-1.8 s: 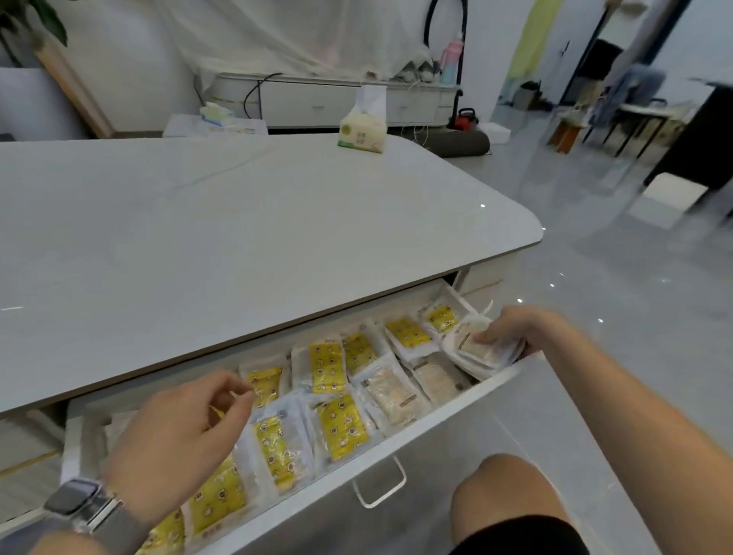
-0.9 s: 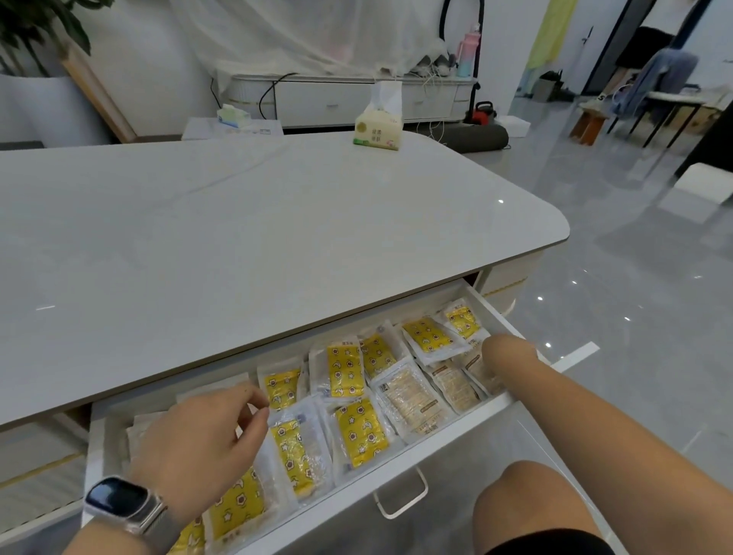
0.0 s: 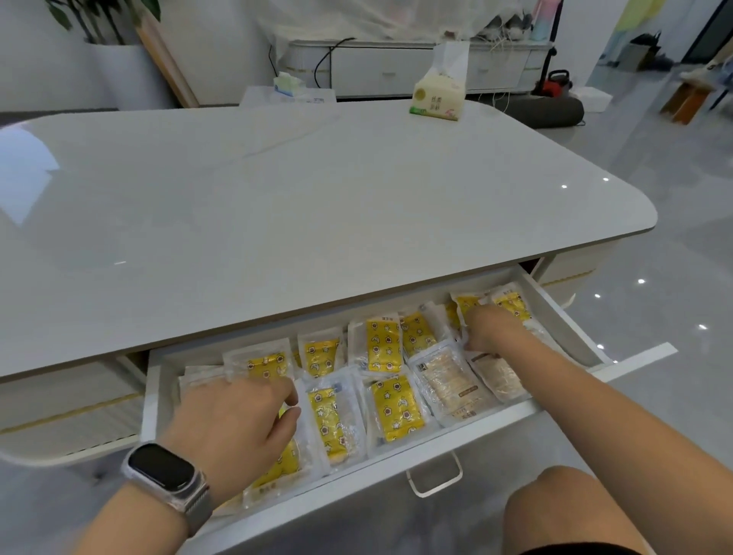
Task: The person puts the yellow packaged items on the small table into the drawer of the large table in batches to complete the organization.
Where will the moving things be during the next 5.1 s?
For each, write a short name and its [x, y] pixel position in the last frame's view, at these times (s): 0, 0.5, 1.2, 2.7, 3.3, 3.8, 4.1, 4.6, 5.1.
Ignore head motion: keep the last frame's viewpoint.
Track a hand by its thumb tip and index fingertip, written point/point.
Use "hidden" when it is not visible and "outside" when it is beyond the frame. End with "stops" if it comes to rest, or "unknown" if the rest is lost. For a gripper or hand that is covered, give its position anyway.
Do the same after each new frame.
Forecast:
wide white drawer: [384, 418] [384, 418] [376, 378] [327, 298] hidden hidden hidden hidden hidden
left hand: [310, 389]/[309, 382] [297, 397]/[293, 394] [305, 380]/[311, 356] [181, 343]/[212, 316] unknown
right hand: [470, 343]/[478, 339] [473, 350]/[486, 379] [369, 410]/[367, 436] [276, 359]/[296, 363] unknown

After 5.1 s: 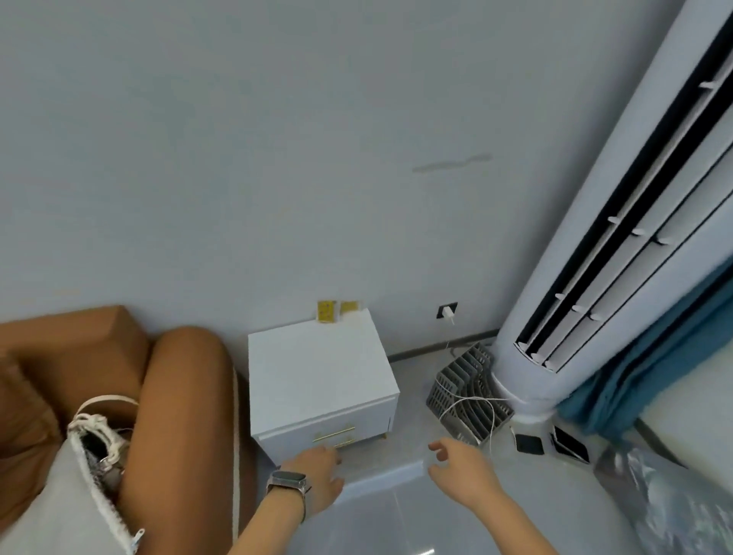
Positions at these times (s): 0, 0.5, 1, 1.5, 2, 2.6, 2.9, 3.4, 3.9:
yellow snack packet: [326, 310] [326, 310] [326, 310] [323, 316] [323, 345] [307, 366] [288, 367] [266, 394] [213, 404]
beige-backed snack packet: [349, 307] [349, 307] [349, 307] [349, 307] [349, 307] [345, 323] [346, 322] [326, 343] [266, 337]
left hand: [345, 473]/[341, 456] [319, 375]/[317, 374] [332, 346]/[332, 343] [324, 351]/[323, 336] [323, 344]/[324, 345] [306, 363]/[307, 367] [293, 359]/[294, 369] [272, 390]/[270, 396] [216, 408]/[209, 408]
right hand: [429, 462]/[429, 442] [373, 363]/[370, 355] [334, 325]/[343, 319] [321, 318]/[326, 319] [330, 322]/[338, 335] [348, 330]/[346, 310] [346, 329]/[345, 313] [318, 349]/[328, 350] [261, 345]/[262, 342]

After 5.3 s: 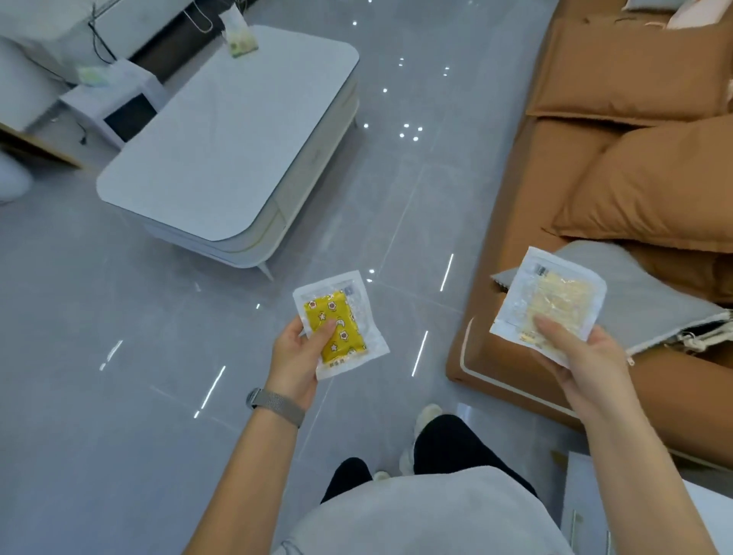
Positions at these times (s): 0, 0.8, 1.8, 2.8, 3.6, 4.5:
wide white drawer: [312, 169] [312, 169] [312, 169] [313, 157] [329, 157] [339, 163]
yellow snack packet: [336, 325] [284, 133] [316, 162] [307, 159] [299, 148] hidden
beige-backed snack packet: [553, 307] [310, 6] [323, 119] [317, 135] [320, 128] [321, 135]
left hand: [335, 323]/[333, 311] [282, 129]/[280, 130] [313, 153]/[316, 159] [322, 165]/[319, 164] [314, 157]/[309, 153] [314, 159]/[314, 159]
right hand: [540, 318]/[547, 304] [340, 88]/[339, 84] [334, 141]/[330, 144] [312, 159]/[312, 160] [340, 171]/[341, 167] [349, 160]/[345, 161]

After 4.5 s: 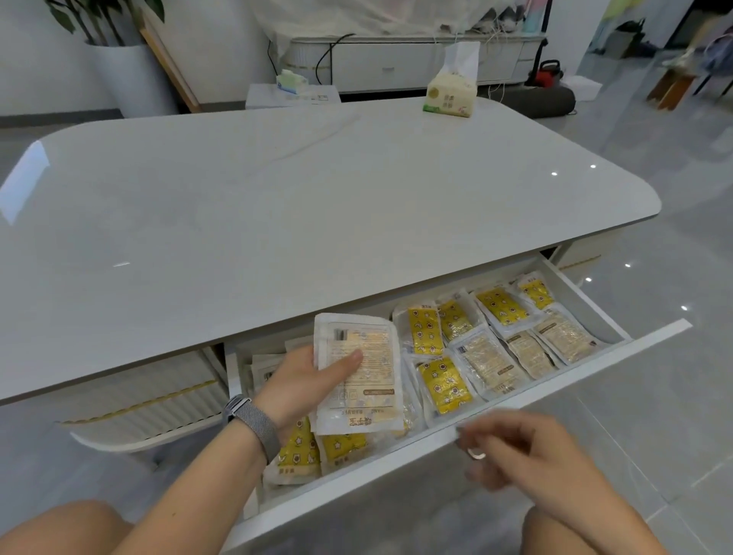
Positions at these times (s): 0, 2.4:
beige-backed snack packet: [360, 373] [277, 370]
left hand: [365, 355]/[368, 352] [289, 424]/[275, 429]
right hand: [474, 439]/[456, 438] [286, 378]/[302, 382]

